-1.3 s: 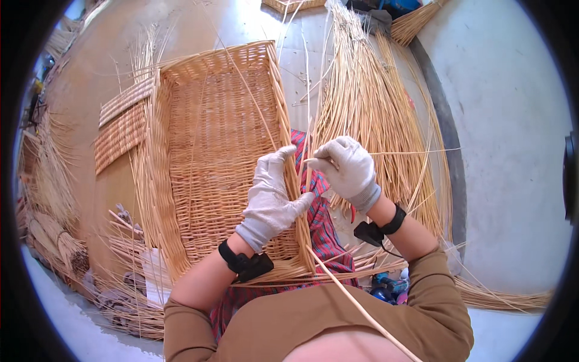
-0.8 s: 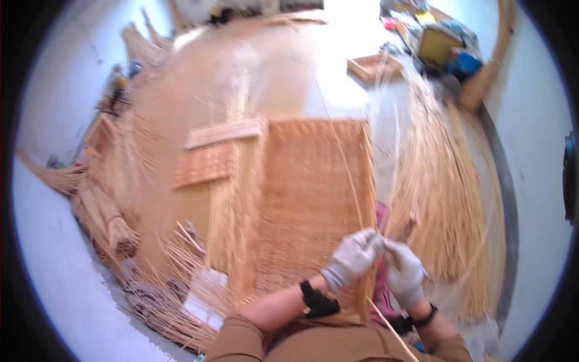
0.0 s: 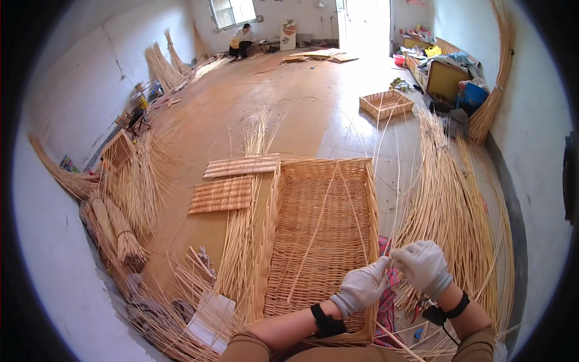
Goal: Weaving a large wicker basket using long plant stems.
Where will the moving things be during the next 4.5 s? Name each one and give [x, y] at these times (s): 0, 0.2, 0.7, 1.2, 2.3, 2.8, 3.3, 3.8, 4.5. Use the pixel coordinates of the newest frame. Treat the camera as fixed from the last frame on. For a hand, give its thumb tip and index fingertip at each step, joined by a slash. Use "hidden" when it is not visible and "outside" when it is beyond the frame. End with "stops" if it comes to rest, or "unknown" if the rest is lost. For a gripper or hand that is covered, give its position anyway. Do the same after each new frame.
large rectangular wicker basket: [318, 244] [322, 245] [348, 252] [349, 246] [346, 241] [344, 240] [336, 245] [334, 254] [328, 246]
long thick willow stem: [400, 344] [400, 344] [400, 344] [400, 344] [400, 344] [400, 344] [400, 344] [410, 335] [370, 201]
thin willow weaving stem: [392, 253] [391, 263] [380, 274] [381, 267] [366, 270] [373, 270] hidden hidden hidden
left hand: [387, 276]/[388, 261] [387, 275]/[389, 267] [372, 275]/[377, 271] [385, 279]/[384, 261] [364, 273]/[363, 273] [375, 270]/[370, 256] [376, 275]/[372, 267] [382, 292]/[372, 260] [391, 279]/[370, 239]
right hand: [396, 264]/[396, 252] [395, 273]/[397, 266] [388, 264]/[391, 262] [386, 261]/[384, 251] [370, 276]/[372, 261] [381, 271]/[375, 259] [352, 342]/[368, 329] [369, 346]/[379, 328] [378, 204]/[374, 205]

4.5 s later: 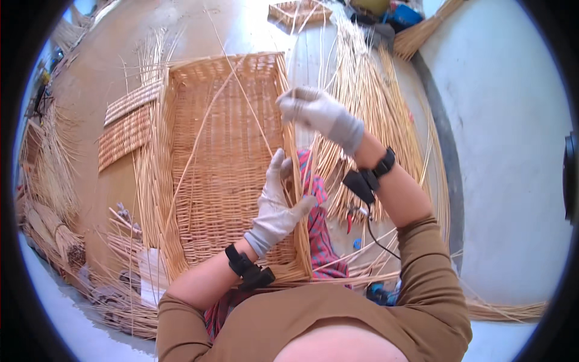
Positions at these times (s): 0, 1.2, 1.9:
long thick willow stem: [271, 101] [342, 247] [251, 136]
left hand: [317, 200]/[283, 151] [317, 201]/[296, 159] [311, 196]/[301, 163]
right hand: [287, 107]/[282, 108] [296, 151]/[295, 137] [268, 175]/[250, 143]

